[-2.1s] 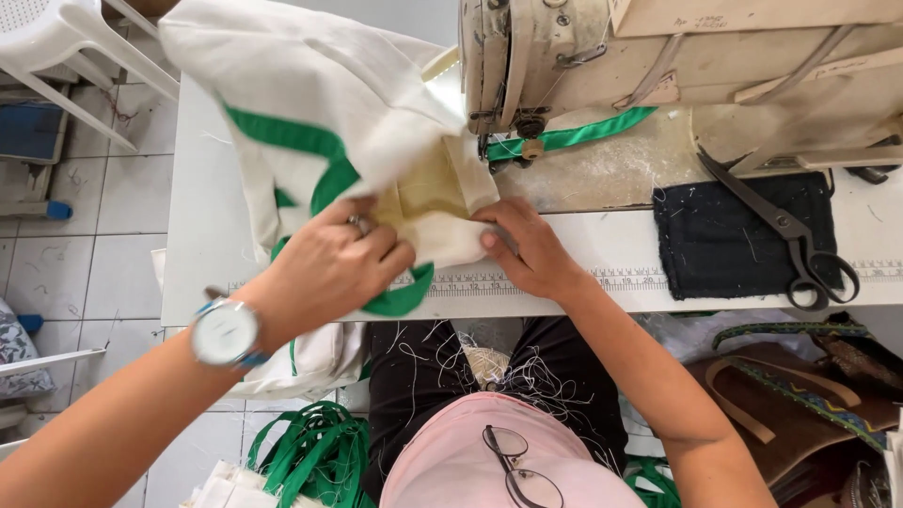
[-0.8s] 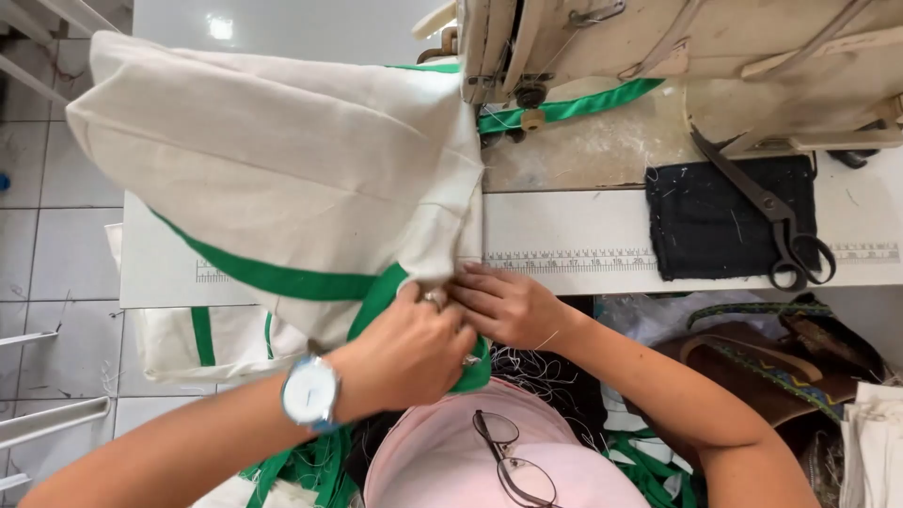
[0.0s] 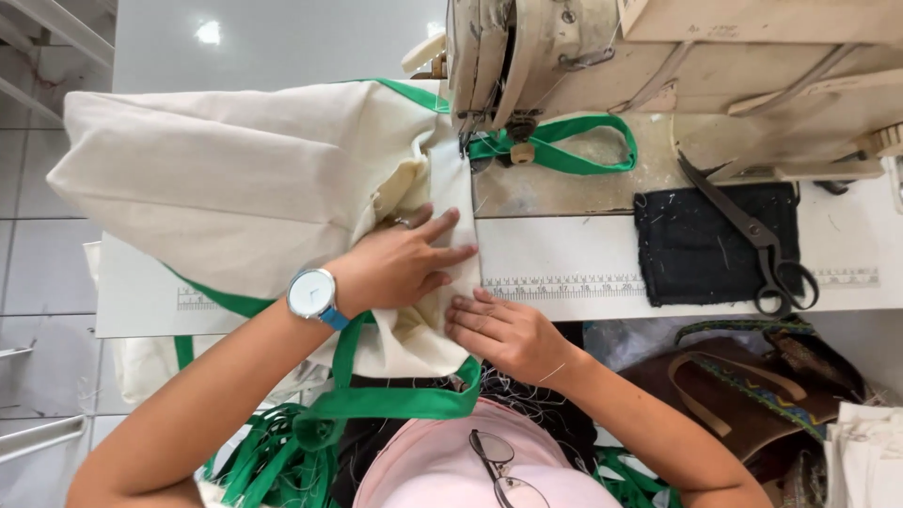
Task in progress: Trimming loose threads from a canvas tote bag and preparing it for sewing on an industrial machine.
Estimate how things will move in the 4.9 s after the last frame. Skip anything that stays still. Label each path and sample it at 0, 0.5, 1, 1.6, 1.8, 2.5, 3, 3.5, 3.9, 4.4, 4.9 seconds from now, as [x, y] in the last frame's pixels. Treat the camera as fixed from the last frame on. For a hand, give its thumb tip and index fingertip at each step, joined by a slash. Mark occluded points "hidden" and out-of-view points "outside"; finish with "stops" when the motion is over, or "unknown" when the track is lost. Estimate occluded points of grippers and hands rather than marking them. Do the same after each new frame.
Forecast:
cream canvas tote bag with green handles: [289, 212] [279, 182] [283, 155] [278, 162] [272, 146] [268, 85] [274, 78] [264, 63] [252, 78] [297, 230] [284, 206]
left hand: [451, 278]/[474, 251] [434, 255]/[460, 235] [429, 238]/[429, 240] [443, 269]/[458, 241] [443, 253]/[454, 229] [437, 171]/[454, 155] [389, 159]/[365, 97] [314, 138]/[352, 105] [351, 126]/[357, 112] [499, 340]/[499, 325] [400, 267]/[396, 254]
right hand: [457, 334]/[446, 331] [444, 302]/[435, 300] [443, 271]/[441, 275] [455, 277]/[456, 278] [452, 264]/[453, 263] [455, 191]/[453, 190] [472, 181]/[460, 170] [467, 222]/[444, 189] [489, 298]/[463, 298] [451, 315]/[429, 291] [476, 316]/[450, 305]

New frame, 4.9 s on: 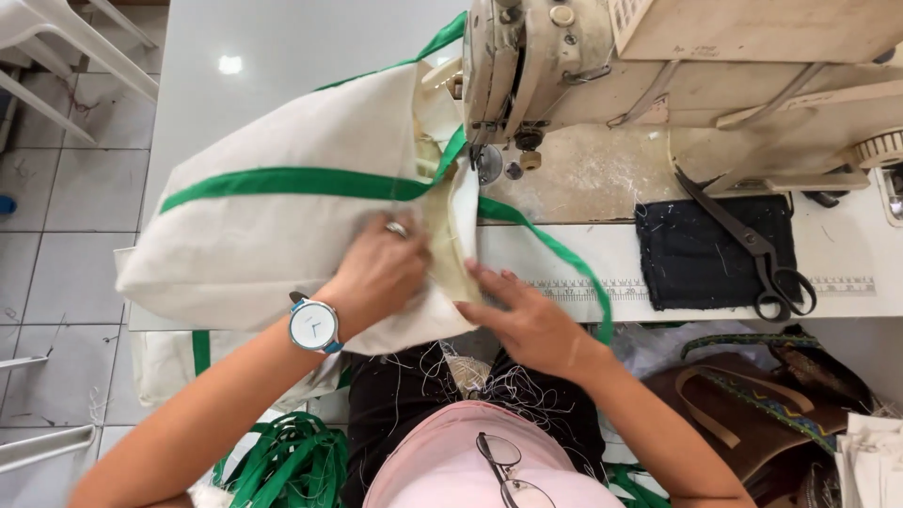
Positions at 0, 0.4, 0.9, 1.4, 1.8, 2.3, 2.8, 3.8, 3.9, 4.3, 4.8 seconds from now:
cream canvas tote bag with green handles: [310, 212] [337, 257] [343, 254] [341, 245] [343, 232] [339, 181] [335, 145] [356, 196] [351, 192] [342, 185] [330, 185]
left hand: [415, 271]/[411, 260] [450, 390]/[427, 381] [475, 329]/[459, 304] [473, 267]/[490, 239] [454, 251]/[471, 231] [455, 194]/[472, 179] [434, 143]/[416, 117] [483, 276]/[487, 196] [469, 311]/[461, 213] [488, 306]/[464, 254] [481, 292]/[470, 248]
right hand: [486, 317]/[461, 305] [552, 311]/[520, 300] [477, 309]/[474, 306] [471, 307]/[479, 312] [473, 293]/[482, 295] [478, 228]/[485, 233] [499, 205]/[495, 209] [482, 238]/[471, 224] [490, 243]/[478, 237] [479, 268]/[480, 264] [473, 265]/[478, 268]

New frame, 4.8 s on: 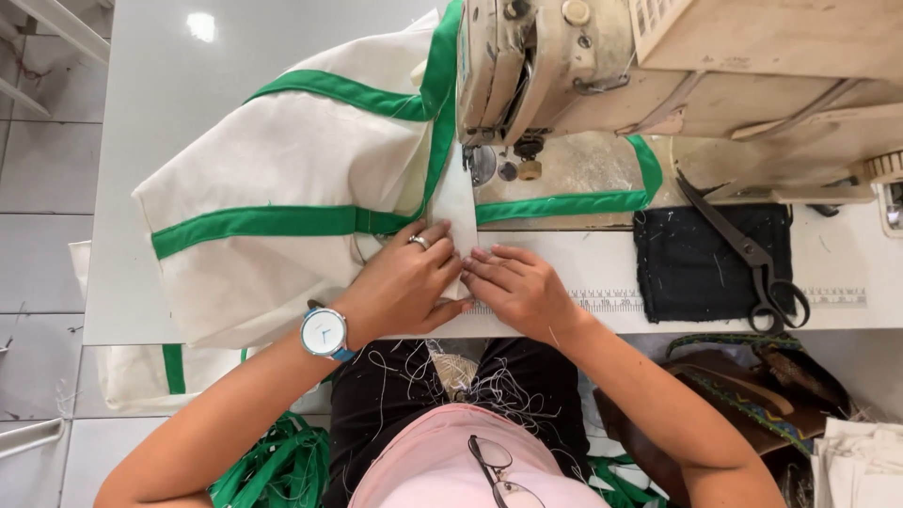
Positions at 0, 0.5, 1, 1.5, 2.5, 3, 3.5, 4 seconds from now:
cream canvas tote bag with green handles: [303, 190] [305, 144] [298, 95] [309, 135] [317, 147] [318, 134] [312, 105] [312, 144]
left hand: [468, 307]/[458, 259] [454, 259]/[454, 222] [406, 113]/[371, 82] [458, 333]/[435, 328] [465, 263]/[462, 238] [464, 233]/[443, 207] [449, 156]/[428, 142] [443, 255]/[417, 242]
right hand: [461, 282]/[466, 283] [456, 234]/[461, 239] [467, 192]/[474, 203] [464, 226]/[455, 214] [459, 287]/[458, 289] [462, 246]/[459, 253] [460, 194]/[461, 196] [460, 219]/[451, 207]

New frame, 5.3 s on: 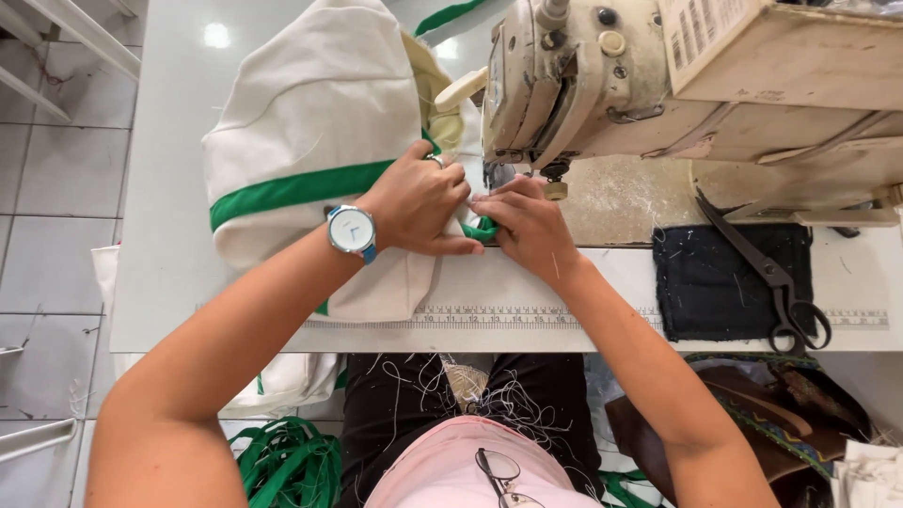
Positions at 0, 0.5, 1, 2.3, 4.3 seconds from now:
cream canvas tote bag with green handles: [332, 162] [344, 182] [350, 194] [343, 178] [285, 225]
left hand: [476, 248]/[454, 199] [488, 235]/[498, 229] [484, 252]/[494, 242] [478, 219]/[482, 197] [426, 299]/[422, 270]
right hand: [494, 219]/[474, 210] [491, 237]/[487, 224] [509, 245]/[502, 243] [801, 226]/[806, 212] [875, 240]/[860, 240]

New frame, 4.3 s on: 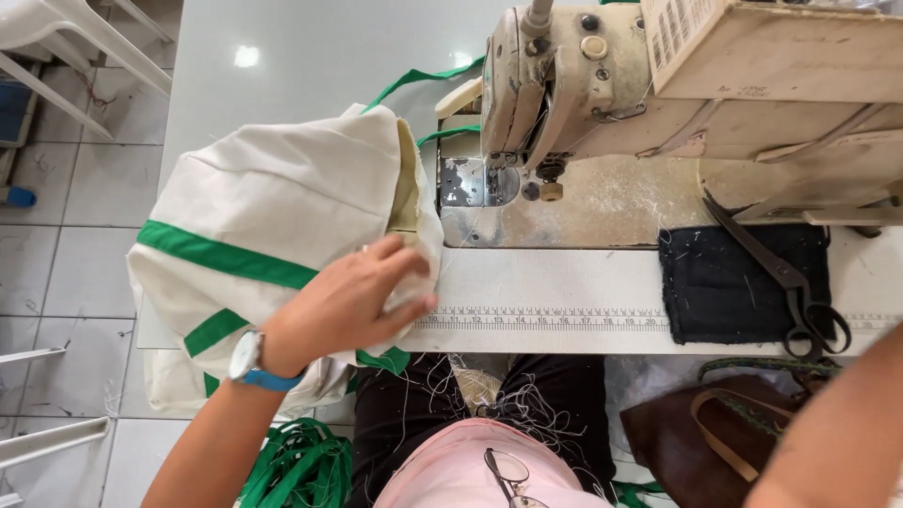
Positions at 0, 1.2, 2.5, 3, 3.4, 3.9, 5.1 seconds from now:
cream canvas tote bag with green handles: [289, 233] [262, 223] [237, 357] [297, 278] [289, 285] [284, 244] [292, 266]
left hand: [423, 303]/[420, 275] [381, 203]/[361, 173] [220, 159]/[229, 183] [429, 155]/[437, 144] [358, 144]/[355, 152] [453, 122]/[461, 117] [429, 214]/[433, 177]
right hand: [891, 245]/[874, 245] [423, 270]/[397, 257] [474, 395]/[469, 399] [458, 259]/[458, 233] [441, 281]/[432, 243] [475, 292]/[453, 274] [467, 310]/[447, 306]

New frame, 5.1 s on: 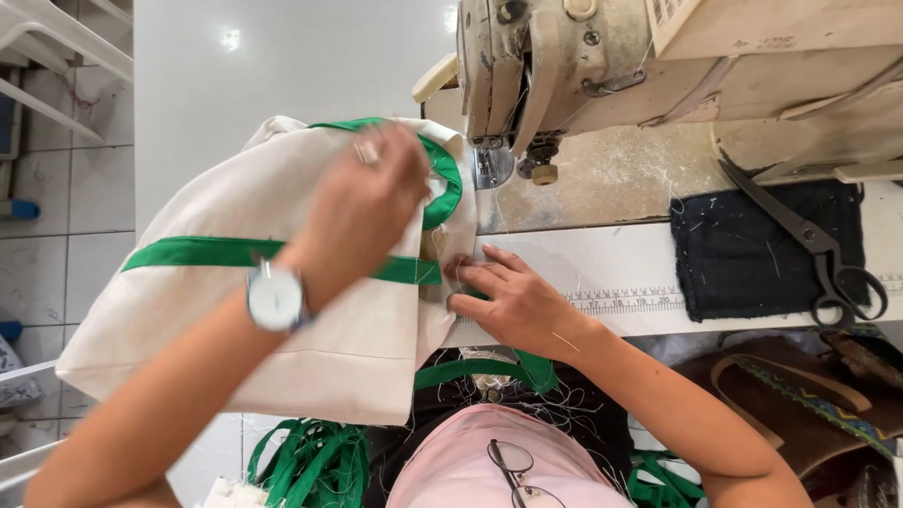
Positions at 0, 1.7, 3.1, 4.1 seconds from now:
cream canvas tote bag with green handles: [275, 275] [290, 215] [268, 224] [294, 154]
left hand: [415, 203]/[415, 163] [387, 63]/[372, 55] [470, 240]/[453, 183] [485, 211]/[470, 141]
right hand: [465, 302]/[443, 299] [495, 298]/[463, 303] [476, 338]/[466, 319] [578, 166]/[587, 185]

